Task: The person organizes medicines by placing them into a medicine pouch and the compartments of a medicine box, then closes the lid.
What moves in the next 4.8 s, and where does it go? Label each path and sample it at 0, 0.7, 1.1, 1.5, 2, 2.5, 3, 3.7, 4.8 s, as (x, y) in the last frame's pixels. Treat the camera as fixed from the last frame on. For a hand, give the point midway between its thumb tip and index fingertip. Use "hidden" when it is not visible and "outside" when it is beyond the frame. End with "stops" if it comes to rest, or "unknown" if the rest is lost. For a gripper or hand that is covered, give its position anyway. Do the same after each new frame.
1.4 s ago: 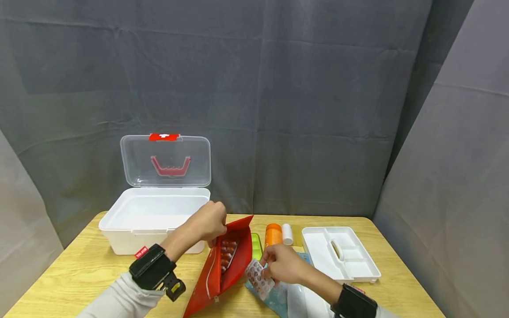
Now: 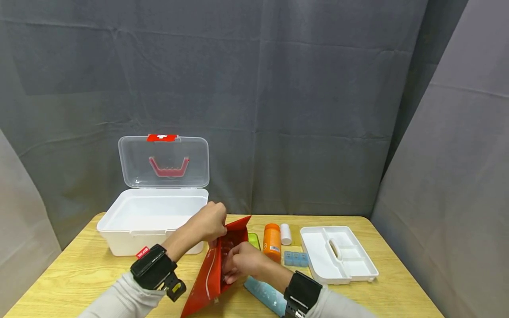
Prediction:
left hand: (230, 230) (229, 230) (229, 230) (227, 230) (234, 232) (235, 247) (224, 247) (222, 248) (218, 243)
right hand: (233, 265) (239, 261) (251, 263) (250, 267) (249, 258) (249, 259) (249, 259) (250, 259) (274, 262)

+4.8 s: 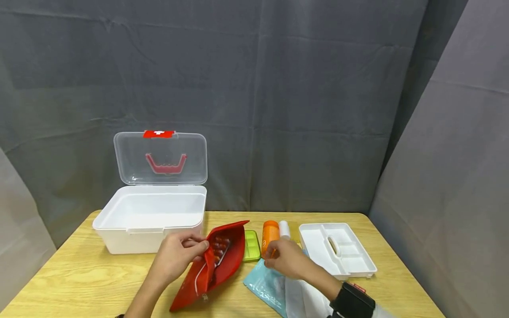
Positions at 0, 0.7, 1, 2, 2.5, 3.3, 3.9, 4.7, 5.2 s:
white gauze packet: (305, 299) (301, 299) (300, 299) (272, 263) (237, 252) (226, 258) (225, 259) stops

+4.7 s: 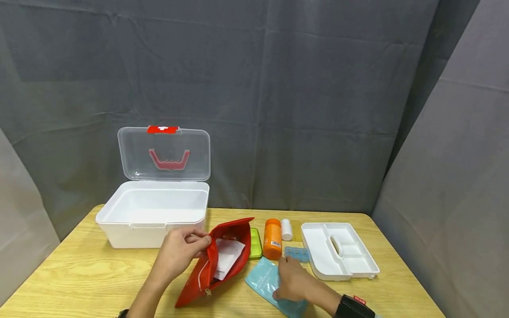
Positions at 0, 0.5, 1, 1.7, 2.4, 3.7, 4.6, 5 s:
light blue flat packet: (273, 286) (277, 288) (277, 281) (234, 253) (225, 251) (217, 261) stops
green pill case: (255, 243) (255, 243) (255, 243) hidden hidden (249, 239) (251, 256) (253, 267)
right hand: (283, 277) (287, 279) (289, 263) (255, 240) (244, 242) (258, 237) (259, 270) (265, 268)

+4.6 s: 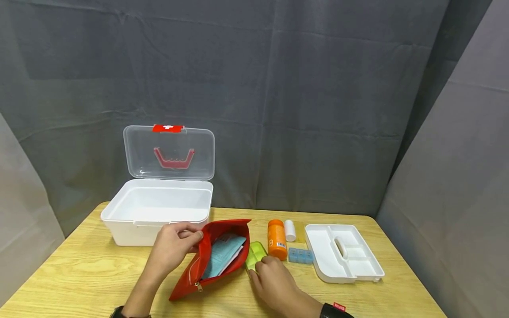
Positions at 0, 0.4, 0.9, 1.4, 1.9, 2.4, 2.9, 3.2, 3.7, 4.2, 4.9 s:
green pill case: (256, 256) (257, 267) (264, 285) (267, 289) (271, 284) (272, 280) (241, 258) (225, 258) (223, 259) (219, 264) (227, 267)
left hand: (212, 230) (213, 231) (215, 233) (215, 236) (218, 238) (221, 239) (220, 239) (220, 239) (220, 239) (218, 237) (216, 236)
right hand: (262, 271) (268, 269) (272, 275) (276, 280) (278, 273) (282, 267) (262, 253) (244, 252) (236, 252) (233, 259) (257, 226)

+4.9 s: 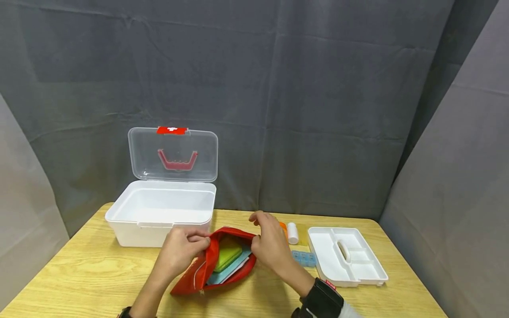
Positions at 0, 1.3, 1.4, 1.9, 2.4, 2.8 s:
red zippered pouch: (216, 262) (219, 269) (220, 270) (236, 265) (255, 256) hidden
left hand: (219, 237) (212, 244) (211, 248) (210, 255) (223, 245) unknown
right hand: (260, 228) (269, 251) (270, 253) (284, 249) (304, 249) unknown

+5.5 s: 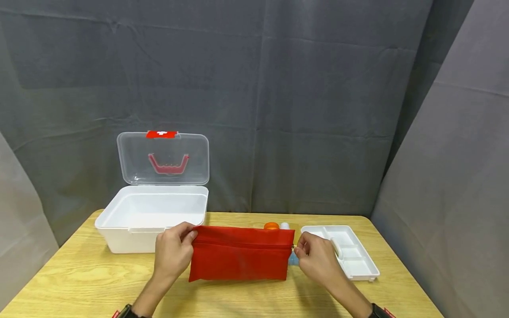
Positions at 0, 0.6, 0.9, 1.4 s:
left hand: (205, 230) (207, 235) (209, 247) (202, 238)
right hand: (304, 248) (290, 260) (287, 262) (280, 253)

